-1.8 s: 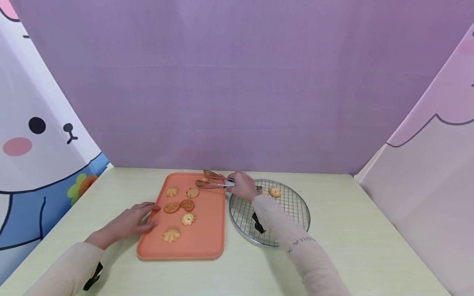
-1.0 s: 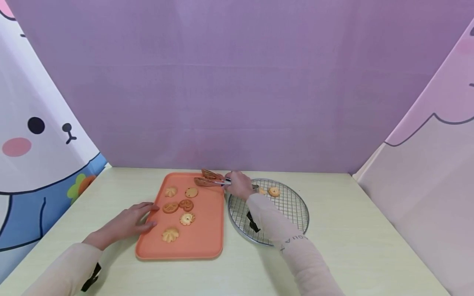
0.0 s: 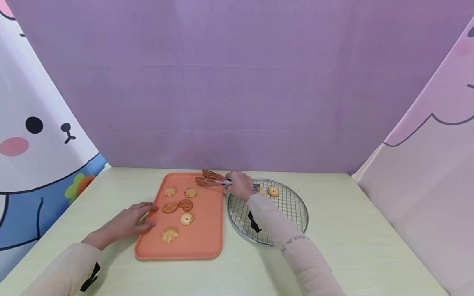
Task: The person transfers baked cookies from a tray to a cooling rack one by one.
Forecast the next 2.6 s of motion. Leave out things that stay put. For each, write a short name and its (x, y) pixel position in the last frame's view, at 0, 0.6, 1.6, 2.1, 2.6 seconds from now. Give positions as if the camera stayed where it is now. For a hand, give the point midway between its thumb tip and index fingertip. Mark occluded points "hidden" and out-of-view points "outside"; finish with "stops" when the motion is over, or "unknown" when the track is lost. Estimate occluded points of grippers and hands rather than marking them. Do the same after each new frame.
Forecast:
metal tongs: (225, 182) (225, 181) (236, 184) (246, 187) hidden
golden swirl cookie: (201, 181) (202, 181) (211, 184) (219, 187) hidden
right hand: (222, 185) (222, 184) (234, 186) (244, 189) unknown

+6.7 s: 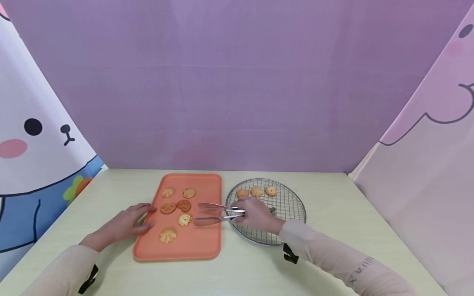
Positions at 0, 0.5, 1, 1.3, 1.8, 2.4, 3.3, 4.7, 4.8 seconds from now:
metal tongs: (233, 212) (223, 215) (218, 215) (217, 214) (216, 214) (217, 214) (215, 215) (226, 207) (228, 207)
pale scalloped cookie with a dark center dot: (185, 220) (185, 220) (185, 220) (185, 220) (185, 218) (185, 218) (184, 218) (196, 208) (197, 207)
right hand: (229, 216) (219, 219) (215, 219) (213, 218) (212, 217) (212, 217) (211, 217) (222, 210) (224, 210)

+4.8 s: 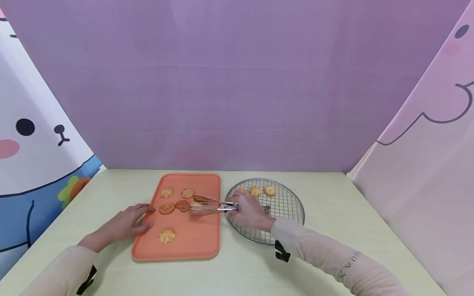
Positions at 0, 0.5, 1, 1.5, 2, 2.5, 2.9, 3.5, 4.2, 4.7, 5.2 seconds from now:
metal tongs: (227, 206) (238, 204) (252, 205) (265, 206) (281, 206) (287, 209) (286, 209) (285, 206) (266, 205) (249, 205) hidden
pale scalloped cookie with a dark center dot: (196, 207) (208, 203) (220, 202) (234, 201) (250, 200) (255, 204) (255, 206) (255, 206) (255, 206) hidden hidden
right hand: (223, 209) (234, 206) (248, 207) (262, 208) (278, 208) (283, 212) (283, 212) (282, 208) (262, 207) (245, 208) unknown

